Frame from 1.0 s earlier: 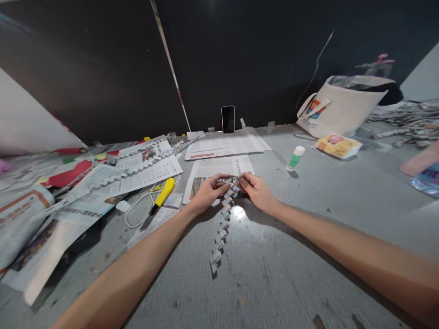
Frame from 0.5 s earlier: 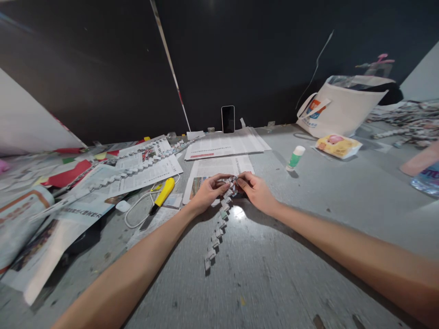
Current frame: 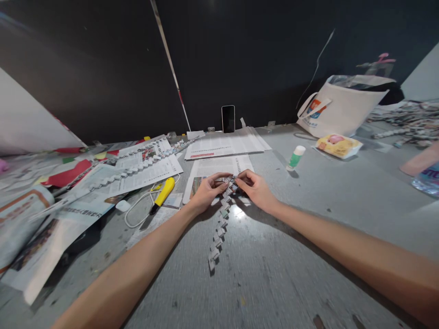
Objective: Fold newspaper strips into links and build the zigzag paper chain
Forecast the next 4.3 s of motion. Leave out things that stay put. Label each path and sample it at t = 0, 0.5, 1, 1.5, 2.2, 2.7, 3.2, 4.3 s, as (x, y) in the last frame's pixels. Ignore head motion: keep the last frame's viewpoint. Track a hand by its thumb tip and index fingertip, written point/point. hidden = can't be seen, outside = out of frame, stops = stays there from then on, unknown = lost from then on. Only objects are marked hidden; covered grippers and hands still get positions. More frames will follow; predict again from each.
zigzag paper chain: (222, 226) (224, 228) (226, 228) (226, 228) (218, 222) (216, 222) stops
left hand: (231, 184)/(233, 176) (233, 186)/(233, 179) (234, 187)/(234, 180) (234, 188)/(234, 181) (234, 183)/(232, 177) (233, 184)/(232, 178) (231, 183)/(231, 177) (233, 185)/(226, 187)

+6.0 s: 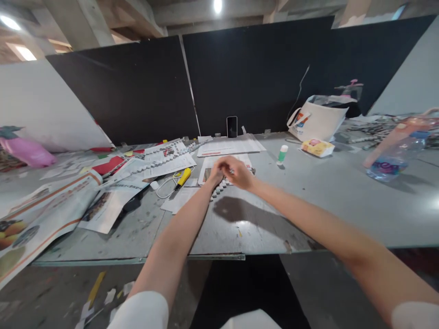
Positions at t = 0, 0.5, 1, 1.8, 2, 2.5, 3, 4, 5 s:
newspaper strip: (180, 200) (196, 176) (211, 154) (233, 162) stops

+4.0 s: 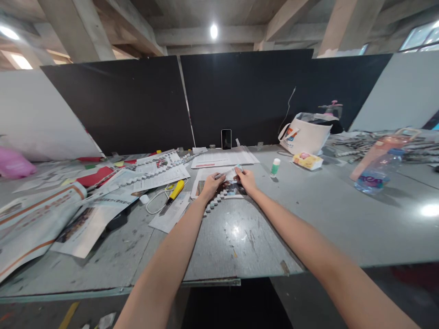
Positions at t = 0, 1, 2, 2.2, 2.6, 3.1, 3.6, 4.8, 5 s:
left hand: (228, 175)/(225, 177) (226, 174)/(226, 178) (230, 176)/(229, 183) (230, 176)/(229, 183) (232, 178)/(230, 185) (225, 174)/(224, 174) (224, 175)/(222, 173) (231, 178)/(230, 183) (230, 177)/(231, 182)

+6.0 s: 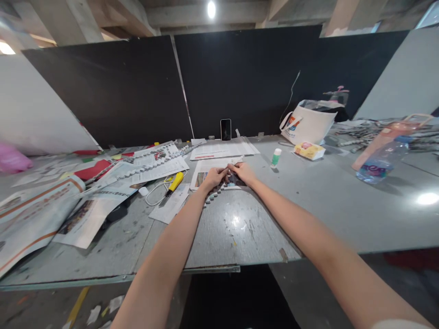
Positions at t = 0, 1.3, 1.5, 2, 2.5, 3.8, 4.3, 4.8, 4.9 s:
left hand: (231, 168)/(230, 177) (230, 169)/(229, 176) (229, 170)/(230, 175) (230, 171)/(229, 177) (224, 166)/(224, 169) stops
right hand: (228, 163)/(232, 170) (229, 165)/(223, 162) (229, 162)/(226, 168) (228, 164)/(228, 168) (226, 166)/(230, 173) (224, 168)/(232, 178) (223, 168)/(226, 177) (224, 168)/(225, 171) (224, 169)/(224, 169)

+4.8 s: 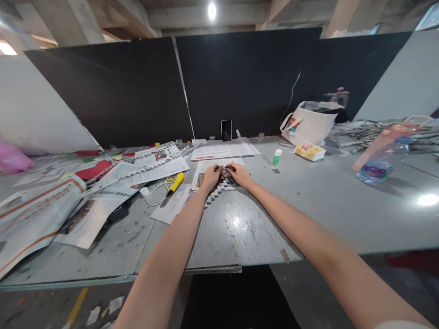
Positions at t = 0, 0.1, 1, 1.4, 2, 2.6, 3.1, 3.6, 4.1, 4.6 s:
right hand: (225, 168)/(226, 172) (225, 169)/(225, 169) (228, 166)/(229, 167) (225, 168)/(226, 171) (225, 171)/(227, 174) (223, 171)/(225, 174) (225, 168)/(226, 172) (227, 164)/(229, 172) (230, 168)/(222, 162) (228, 169)/(221, 163)

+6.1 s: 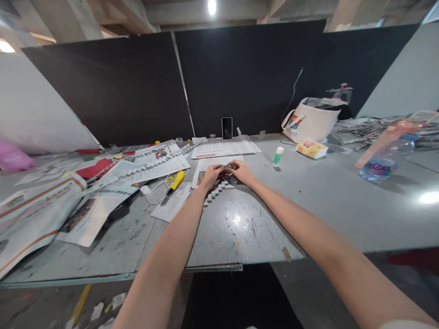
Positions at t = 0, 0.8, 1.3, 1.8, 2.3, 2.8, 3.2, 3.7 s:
newspaper strip: (226, 167) (225, 166) (225, 167) (224, 167) (225, 169) (225, 169) (236, 164) (236, 162)
right hand: (224, 169)/(227, 168) (226, 167)/(225, 167) (226, 167)/(225, 166) (223, 169)/(226, 172) (225, 170)/(227, 177) (223, 170)/(229, 177) (234, 160)/(232, 164) (235, 159)/(233, 160)

